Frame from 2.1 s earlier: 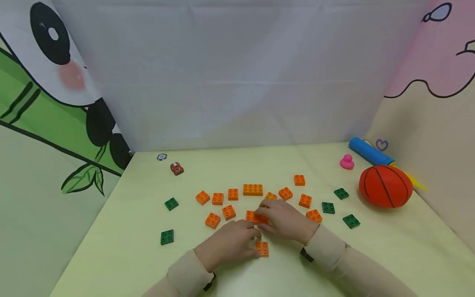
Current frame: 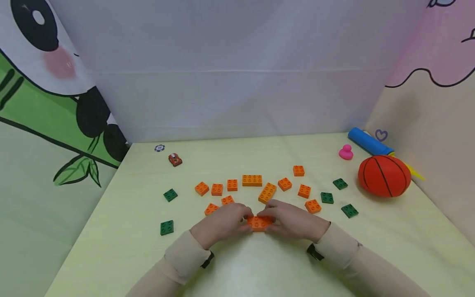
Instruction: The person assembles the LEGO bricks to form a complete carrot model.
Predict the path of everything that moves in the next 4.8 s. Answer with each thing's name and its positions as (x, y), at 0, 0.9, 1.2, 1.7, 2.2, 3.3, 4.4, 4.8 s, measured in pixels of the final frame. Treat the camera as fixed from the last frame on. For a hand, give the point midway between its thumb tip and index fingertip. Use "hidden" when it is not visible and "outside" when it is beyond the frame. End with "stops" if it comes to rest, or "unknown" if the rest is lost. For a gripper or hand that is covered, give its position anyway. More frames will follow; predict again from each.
long light orange brick: (267, 193) (265, 196) (270, 203) (277, 208) (274, 215) stops
left hand: (246, 224) (246, 222) (247, 222) (248, 221) (249, 222) (250, 223) (251, 184) (248, 183)
right hand: (255, 224) (258, 196) (262, 204) (263, 209) (260, 217) stops

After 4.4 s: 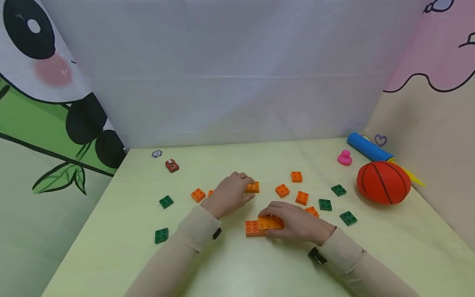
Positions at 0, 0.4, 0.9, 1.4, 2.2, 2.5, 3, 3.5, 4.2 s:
long light orange brick: (252, 187) (251, 187) (238, 207) (242, 222) stops
left hand: (247, 190) (245, 188) (234, 207) (240, 224) stops
right hand: (255, 226) (256, 225) (258, 225) (258, 224) (258, 224) (258, 224) (262, 218) (295, 205) (299, 216)

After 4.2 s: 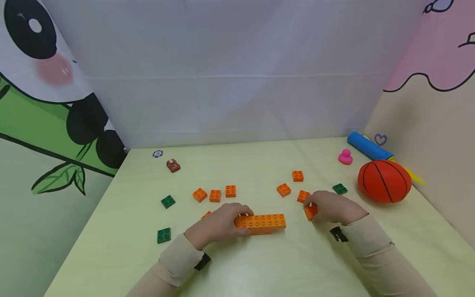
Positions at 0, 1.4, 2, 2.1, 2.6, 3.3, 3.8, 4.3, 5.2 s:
small orange square brick: (311, 212) (280, 216) stops
small orange square brick: (303, 196) (303, 196) (303, 196) (303, 196) (303, 196) (303, 196) (304, 196) (292, 193) (267, 216)
right hand: (301, 215) (268, 218) (267, 218) (268, 218) (278, 206) (292, 193) (293, 195) (280, 194) (256, 217)

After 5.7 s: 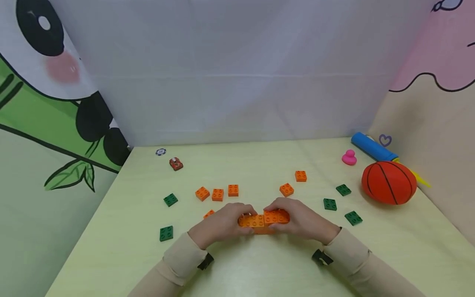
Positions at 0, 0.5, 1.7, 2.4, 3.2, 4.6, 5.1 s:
small orange square brick: hidden (227, 214) (253, 214) stops
small orange square brick: (209, 214) (209, 214) (209, 214) (209, 214) hidden (237, 213) (244, 216)
left hand: (248, 224) (233, 216) (250, 213) (253, 214) (248, 215) (233, 213) (242, 217)

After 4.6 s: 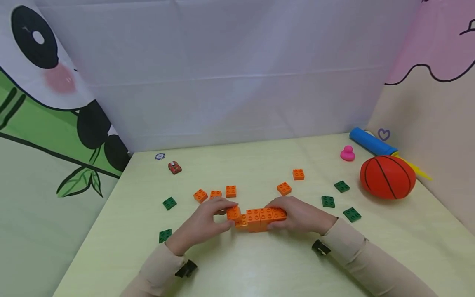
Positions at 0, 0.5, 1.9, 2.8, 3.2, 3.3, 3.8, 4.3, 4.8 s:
small orange square brick: (284, 189) (284, 189) (283, 190) (280, 193) (274, 207) (274, 208) stops
left hand: (230, 214) (239, 217) stops
right hand: (259, 220) (259, 220) (276, 192) (271, 194) (264, 205) (264, 206) (263, 209) (261, 208) (276, 181)

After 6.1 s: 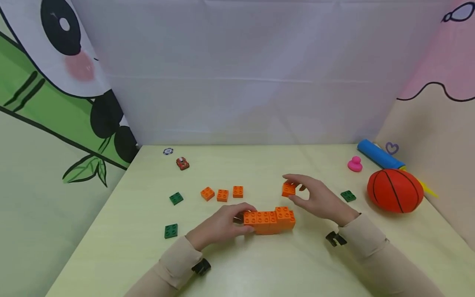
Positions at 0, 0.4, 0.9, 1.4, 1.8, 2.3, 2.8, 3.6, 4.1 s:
long light orange brick: (281, 228) (274, 228) stops
small orange square brick: (289, 190) (270, 206) (270, 212) stops
small orange square brick: (208, 194) (208, 194) (208, 194) (208, 194) (208, 194) (210, 192) (210, 191) (256, 209) (255, 209)
left hand: (250, 220) (250, 219) (250, 219) (250, 219) (249, 219) (210, 191) (210, 188) (252, 208) (252, 208)
right hand: (279, 187) (261, 205) (260, 207) stops

